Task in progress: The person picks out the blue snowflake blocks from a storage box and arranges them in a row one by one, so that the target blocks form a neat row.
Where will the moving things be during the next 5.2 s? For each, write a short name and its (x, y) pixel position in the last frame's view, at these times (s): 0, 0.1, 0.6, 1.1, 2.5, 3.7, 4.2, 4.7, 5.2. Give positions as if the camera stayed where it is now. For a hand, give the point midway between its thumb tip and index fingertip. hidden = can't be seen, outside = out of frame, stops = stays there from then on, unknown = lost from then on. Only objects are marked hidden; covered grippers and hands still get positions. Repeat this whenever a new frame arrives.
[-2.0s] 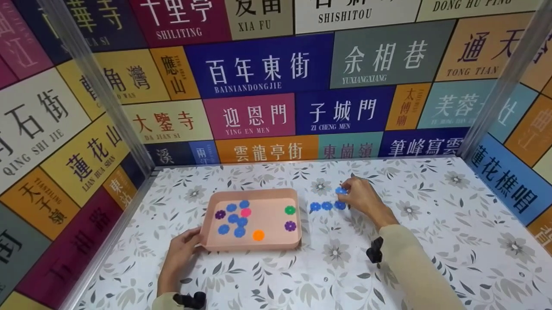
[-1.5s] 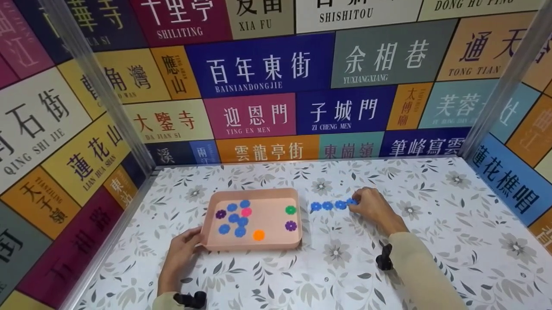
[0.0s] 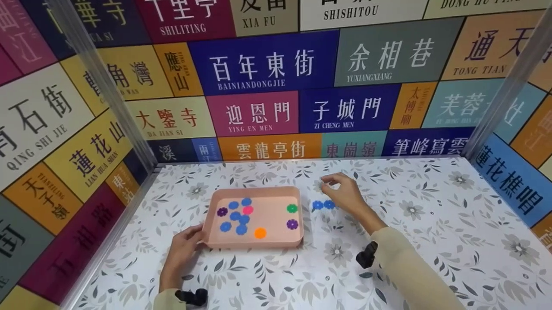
right hand: (325, 179) (315, 180) (271, 197) (253, 213) (243, 225) (243, 230) (246, 223) (245, 227) (246, 229)

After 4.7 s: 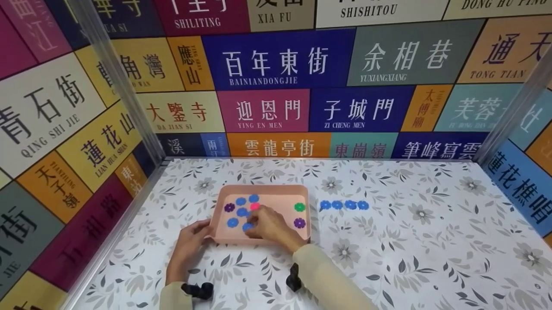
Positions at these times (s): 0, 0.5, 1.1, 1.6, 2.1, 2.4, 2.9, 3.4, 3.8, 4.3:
blue snowflake block: (248, 227) (248, 229) (249, 230) (250, 230) (251, 227) (251, 226) (258, 220) (279, 204) (302, 193) (338, 193)
right hand: (252, 224) (253, 226) (253, 226) (254, 226) (256, 223) (256, 222) (263, 218) (286, 202) (307, 191) (343, 191)

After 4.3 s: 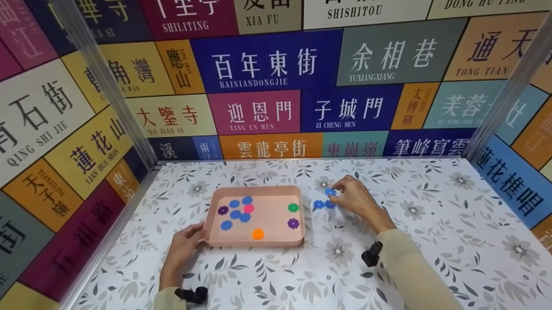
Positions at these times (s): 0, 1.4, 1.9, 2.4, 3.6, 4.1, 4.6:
blue snowflake block: (330, 192) (369, 203) (369, 203) hidden (368, 204) stops
right hand: (335, 190) (376, 200) (373, 197) (345, 176) (263, 195) (251, 209) (249, 213)

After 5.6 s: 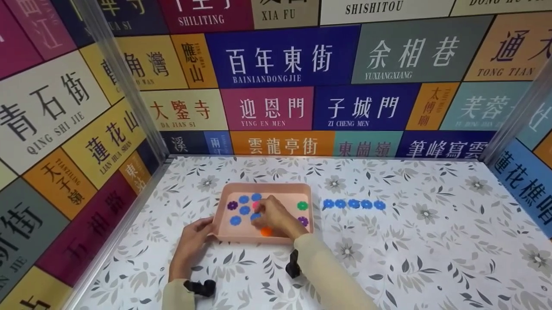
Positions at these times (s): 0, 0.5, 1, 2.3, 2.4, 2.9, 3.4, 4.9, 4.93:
blue snowflake block: (255, 217) (255, 218) (256, 218) (257, 219) (257, 219) (259, 216) (272, 208) (352, 196) (355, 196)
right hand: (260, 215) (258, 215) (259, 215) (261, 216) (261, 215) (264, 213) (276, 206) (358, 194) (360, 194)

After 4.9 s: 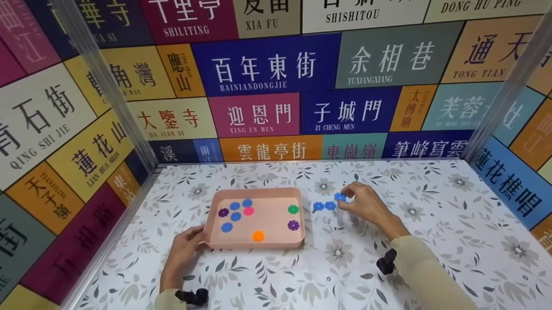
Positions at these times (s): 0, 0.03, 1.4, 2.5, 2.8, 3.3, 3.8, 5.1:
blue snowflake block: (340, 197) (343, 197) (381, 205) stops
right hand: (346, 195) (348, 195) (387, 202) (362, 188) (339, 188) (304, 188) (269, 195) (233, 218)

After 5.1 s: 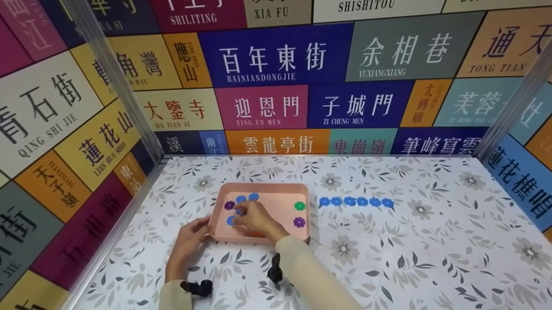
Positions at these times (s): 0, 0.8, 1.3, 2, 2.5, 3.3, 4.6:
blue snowflake block: (231, 220) (232, 221) (231, 223) (232, 222) (232, 222) (232, 223) (279, 193)
right hand: (239, 211) (238, 216) (239, 220) (240, 219) (236, 218) (238, 219) (286, 191)

